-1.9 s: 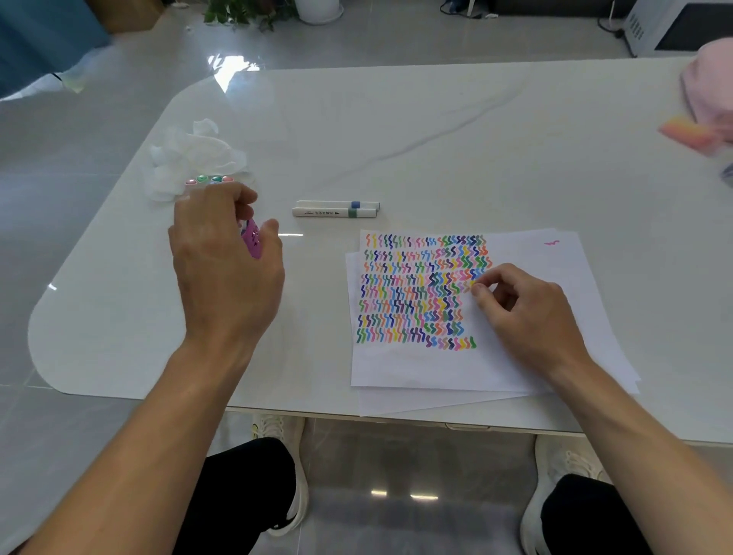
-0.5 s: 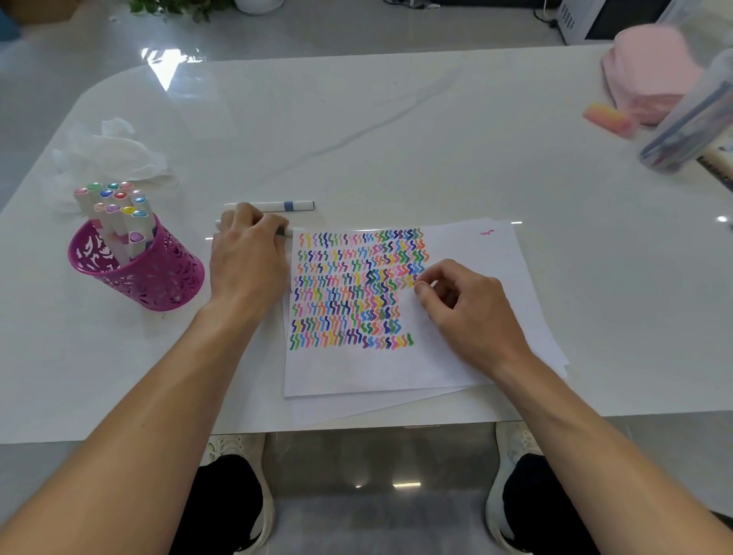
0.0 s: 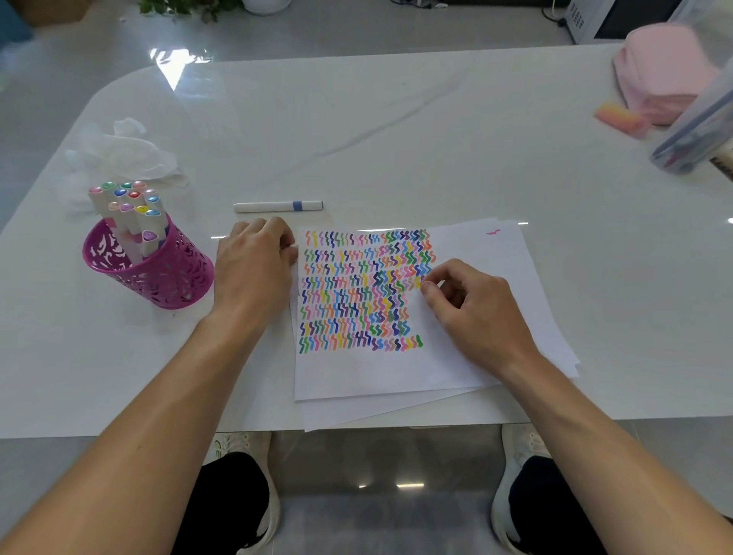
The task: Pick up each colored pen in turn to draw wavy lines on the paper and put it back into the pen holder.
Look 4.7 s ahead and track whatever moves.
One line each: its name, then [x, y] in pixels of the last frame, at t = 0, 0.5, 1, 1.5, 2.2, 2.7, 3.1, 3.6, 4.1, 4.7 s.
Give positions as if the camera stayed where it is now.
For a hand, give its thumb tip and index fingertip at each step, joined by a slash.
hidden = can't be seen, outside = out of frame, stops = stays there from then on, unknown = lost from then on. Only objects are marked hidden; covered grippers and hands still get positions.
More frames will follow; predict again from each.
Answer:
white marker with green band: [285, 216] [304, 202] [351, 267] [412, 287] [427, 301] [455, 293] [463, 282] [474, 287] stops
left hand: [292, 241]/[287, 240] [297, 201]/[305, 176] [353, 230]/[356, 215] [391, 269]/[389, 274] [398, 281]/[402, 307] [383, 260]/[386, 284] [390, 285]/[388, 288] [393, 294]/[393, 297] stops
right hand: [427, 285]/[428, 289] [422, 282]/[423, 288] [420, 281]/[422, 286] [393, 296]/[405, 288] [404, 294]/[395, 299] [424, 282]/[435, 285] [472, 258]/[443, 247] [443, 274]/[455, 271] [437, 273]/[457, 282] [440, 279]/[461, 287]

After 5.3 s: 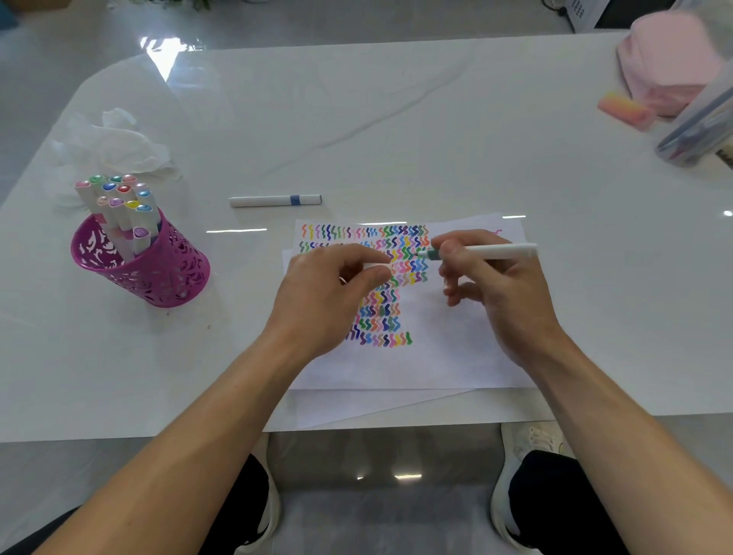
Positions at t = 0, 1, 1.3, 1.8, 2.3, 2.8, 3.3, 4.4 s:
white marker with green band: [481, 252] [450, 259] [449, 260] [446, 264] [394, 248] [210, 241] [2, 211] [129, 240]
left hand: [386, 265]/[389, 259] [390, 276]/[394, 279] [388, 278]/[392, 277] [385, 280]/[390, 279] [351, 246]/[354, 247] [167, 177]/[175, 182] outside [173, 223]/[146, 189]
right hand: [445, 247]/[434, 246] [425, 249]/[426, 263] [424, 252]/[420, 267] [418, 259]/[418, 269] [421, 239]/[409, 253] [427, 244]/[425, 259] [423, 253]/[421, 263] [424, 254]/[420, 264]

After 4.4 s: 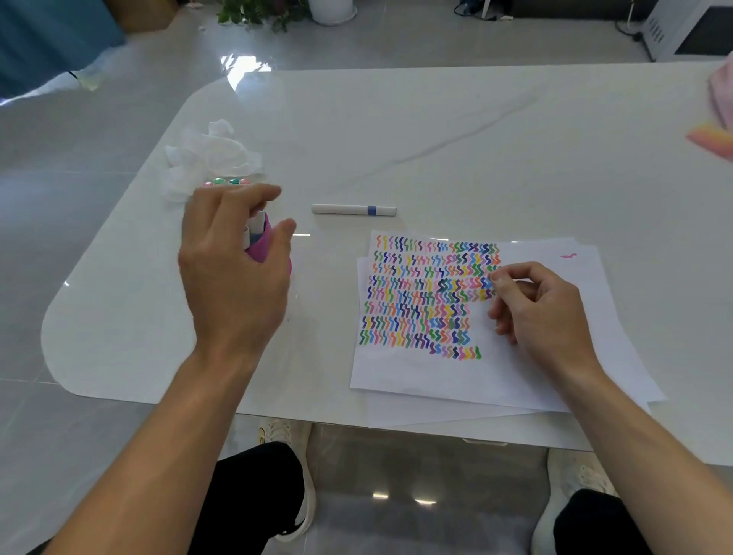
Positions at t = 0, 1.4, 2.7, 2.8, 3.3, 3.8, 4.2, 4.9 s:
white marker with blue band: [354, 209] [341, 233] [495, 299] [499, 315] [526, 353] [520, 343] [536, 348] [569, 299]
left hand: [287, 223]/[270, 192] [359, 233]/[358, 224] [475, 277]/[453, 263] [482, 292]/[454, 286] [489, 336]/[500, 355] [480, 325]/[498, 334] [475, 315]/[488, 325] [454, 329]/[456, 327]
right hand: [499, 271]/[493, 281] [512, 279]/[507, 285] [481, 306]/[485, 289] [490, 321]/[491, 307] [502, 346]/[500, 360] [497, 332]/[510, 352] [494, 327]/[522, 360] [538, 282]/[524, 294]

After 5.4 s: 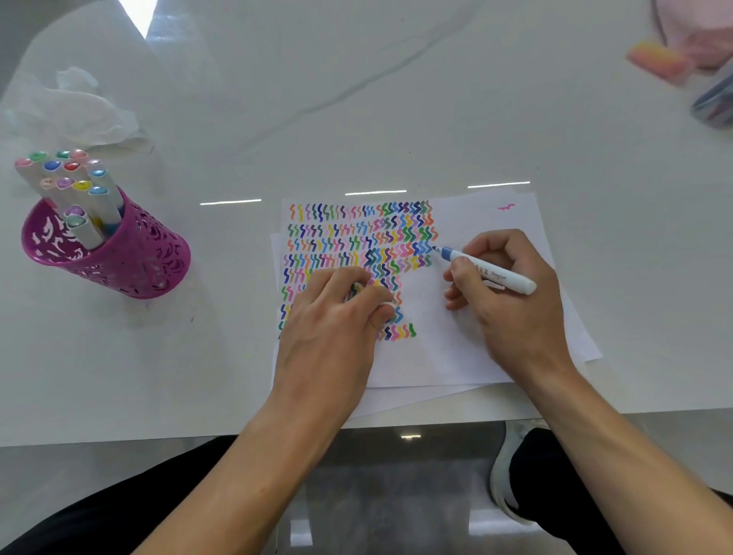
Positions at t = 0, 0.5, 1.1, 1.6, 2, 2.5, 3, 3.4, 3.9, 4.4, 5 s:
white marker with blue band: [487, 269] [488, 270] [492, 276] [512, 269] [499, 270] [471, 279] [466, 273] [469, 280] [425, 255] [223, 206] outside
left hand: [381, 306]/[384, 303] [383, 306]/[384, 301] [386, 304]/[386, 298] [397, 292]/[398, 278] [391, 280]/[393, 260] [402, 291]/[409, 271] [403, 300]/[412, 282] [407, 302]/[413, 285] [386, 259]/[384, 251] [233, 204]/[208, 148] outside
right hand: [458, 257]/[466, 256] [459, 255]/[465, 255] [460, 265]/[462, 268] [478, 249]/[487, 248] [464, 258]/[464, 258] [446, 269]/[444, 275] [445, 272]/[443, 275] [442, 280]/[441, 286] [450, 247]/[448, 238] [411, 301]/[406, 291] [406, 304]/[402, 296]

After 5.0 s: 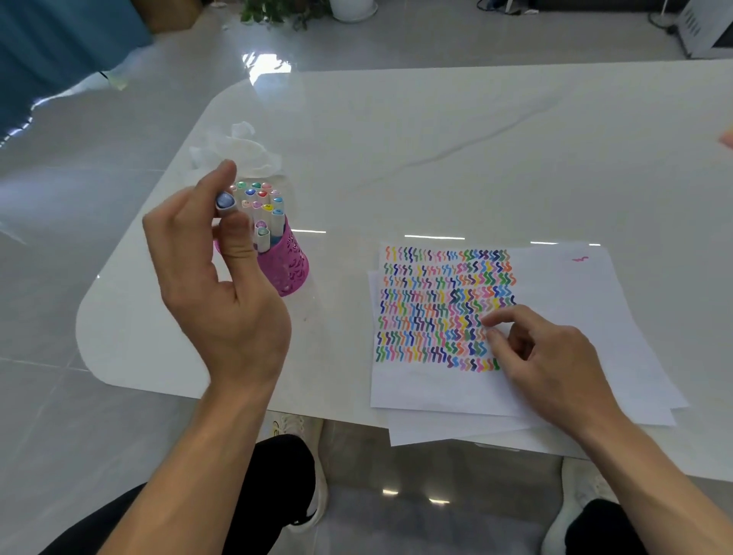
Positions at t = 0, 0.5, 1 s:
white marker with blue band: [230, 211] [258, 238] [256, 245]
left hand: [222, 209]/[221, 175] [258, 232]/[258, 219] [267, 234]/[250, 221]

